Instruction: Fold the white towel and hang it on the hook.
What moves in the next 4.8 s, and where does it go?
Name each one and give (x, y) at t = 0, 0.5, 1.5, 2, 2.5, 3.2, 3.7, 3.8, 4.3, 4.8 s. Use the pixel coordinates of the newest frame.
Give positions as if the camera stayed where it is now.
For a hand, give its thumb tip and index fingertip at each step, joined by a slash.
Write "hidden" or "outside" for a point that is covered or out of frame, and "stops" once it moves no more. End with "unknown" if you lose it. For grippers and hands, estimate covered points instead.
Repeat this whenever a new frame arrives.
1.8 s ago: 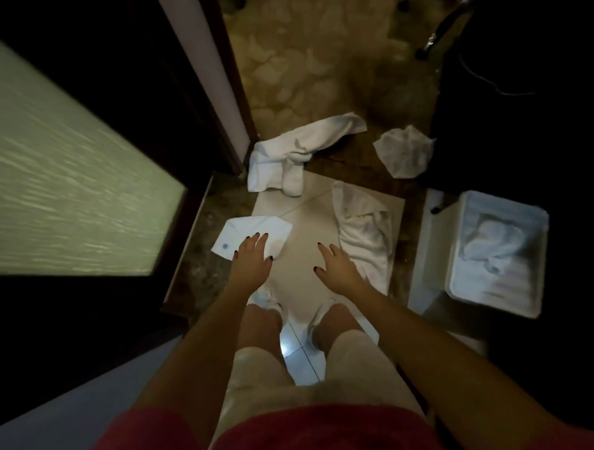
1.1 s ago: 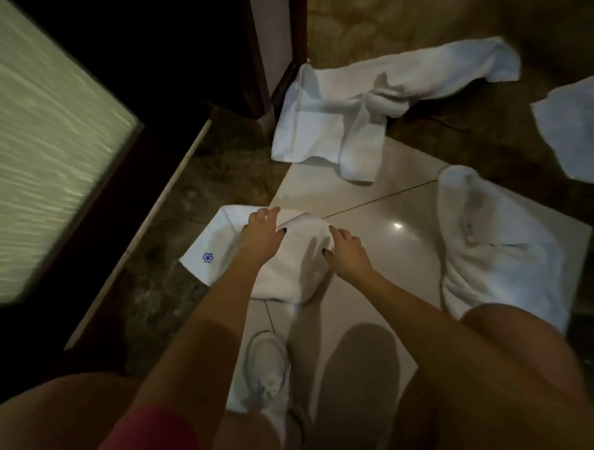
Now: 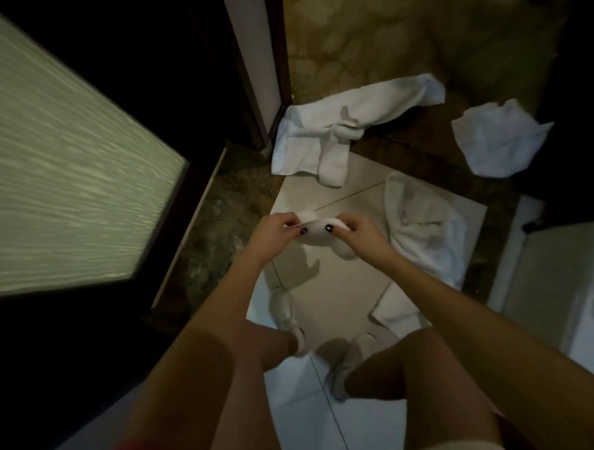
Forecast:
left hand: (301, 229)/(299, 232) (413, 279)/(414, 278) unknown
right hand: (328, 226)/(329, 232) outside unknown

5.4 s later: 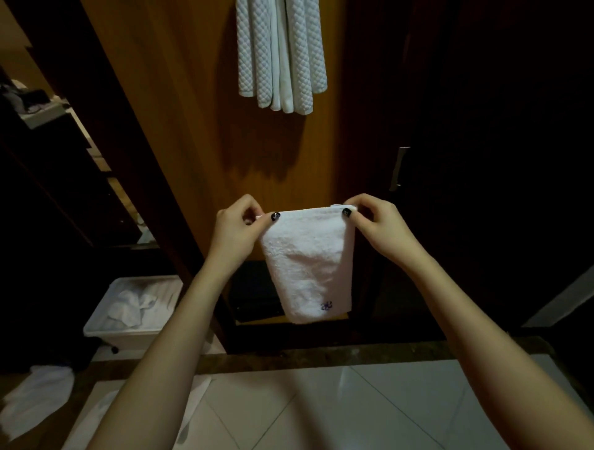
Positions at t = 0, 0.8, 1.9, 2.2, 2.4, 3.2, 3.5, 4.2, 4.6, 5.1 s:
small white towel with blue flower: (311, 264) (323, 289) (306, 291) (302, 281) (306, 289) (318, 249) (308, 240) (308, 221) (308, 227) (294, 234)
left hand: (274, 215)/(262, 221) (298, 250)/(302, 254) (289, 237)/(280, 236) (285, 234)/(274, 234) (283, 225)/(275, 226) (295, 206)/(285, 170) (283, 202)/(265, 169) (295, 186)/(273, 149) (290, 186)/(273, 151) (273, 194)/(256, 161)
right hand: (347, 208)/(340, 206) (324, 232)/(323, 235) (309, 229)/(308, 229) (303, 227)/(303, 228) (306, 219)/(307, 221) (330, 221)/(322, 220) (326, 241)/(327, 239) (325, 247)/(336, 237) (327, 242)/(336, 249) (309, 249)/(308, 253)

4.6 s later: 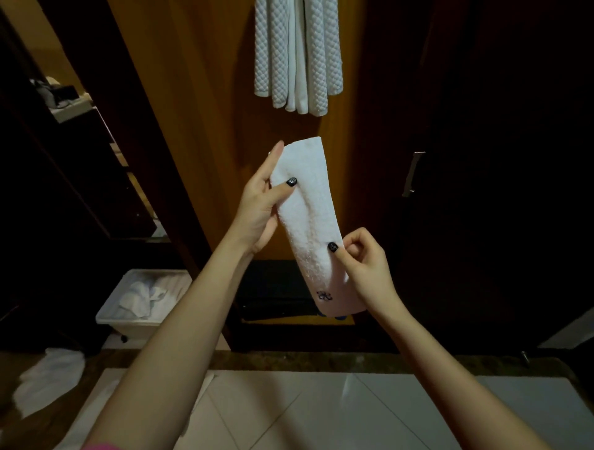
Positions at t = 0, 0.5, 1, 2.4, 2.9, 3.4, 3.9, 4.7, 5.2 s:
small white towel with blue flower: (313, 227) (299, 234) (289, 238) (277, 242) (278, 243) (290, 263) (284, 248) (279, 234) (278, 242)
left hand: (297, 185)/(282, 150) (279, 192)/(265, 159) (260, 195)/(246, 173) (256, 182)/(261, 181) (235, 178)/(254, 181) (247, 185)/(263, 194) (254, 189)/(269, 188) (244, 168)/(252, 168) (258, 179)/(239, 169)
right hand: (331, 244)/(340, 251) (313, 250)/(312, 254) (307, 248)/(310, 263) (294, 218)/(288, 205) (296, 221)/(283, 214) (298, 224)/(290, 217) (294, 233)/(298, 193) (293, 269)/(308, 272) (303, 285)/(306, 281)

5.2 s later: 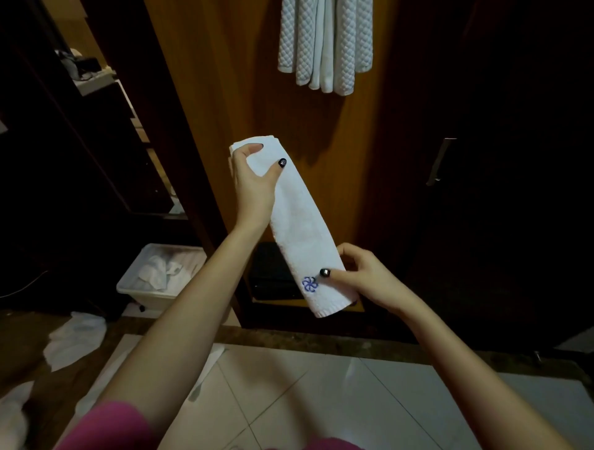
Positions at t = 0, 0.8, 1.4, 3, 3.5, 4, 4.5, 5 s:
small white towel with blue flower: (297, 225) (347, 168) (345, 1) outside stops
left hand: (279, 159)/(260, 147) (295, 135)/(293, 126) outside unknown
right hand: (320, 270)/(323, 266) (436, 164)/(429, 149) outside outside outside outside outside outside

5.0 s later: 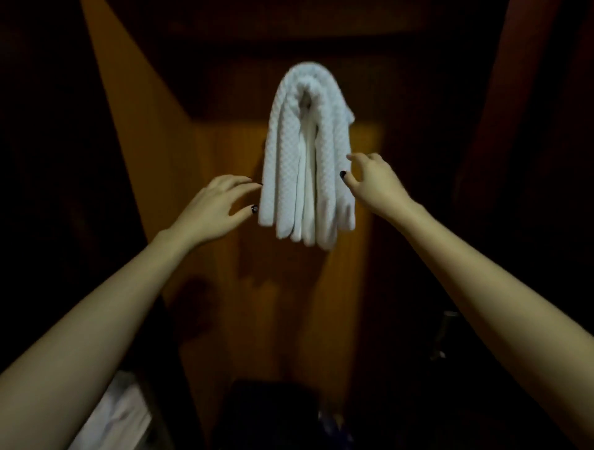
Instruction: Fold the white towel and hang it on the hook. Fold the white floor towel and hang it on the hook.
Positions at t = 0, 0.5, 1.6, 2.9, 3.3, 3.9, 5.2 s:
left hand: (256, 206)/(258, 188) outside/(131, 415) outside outside outside outside outside
right hand: (342, 173)/(349, 155) (202, 423)/(205, 383) outside outside outside outside outside

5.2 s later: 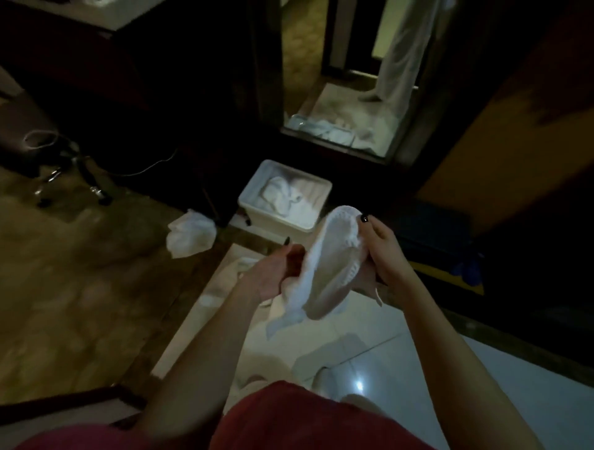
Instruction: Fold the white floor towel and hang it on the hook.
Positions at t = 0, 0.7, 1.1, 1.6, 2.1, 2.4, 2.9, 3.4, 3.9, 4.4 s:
long white textured floor towel: (325, 267) (571, 280) outside outside outside outside outside outside outside outside
left hand: (296, 245)/(307, 255) (532, 235)/(507, 243) outside outside outside outside outside outside outside outside
right hand: (358, 218)/(352, 235) (577, 225)/(569, 240) outside outside outside outside outside outside outside outside

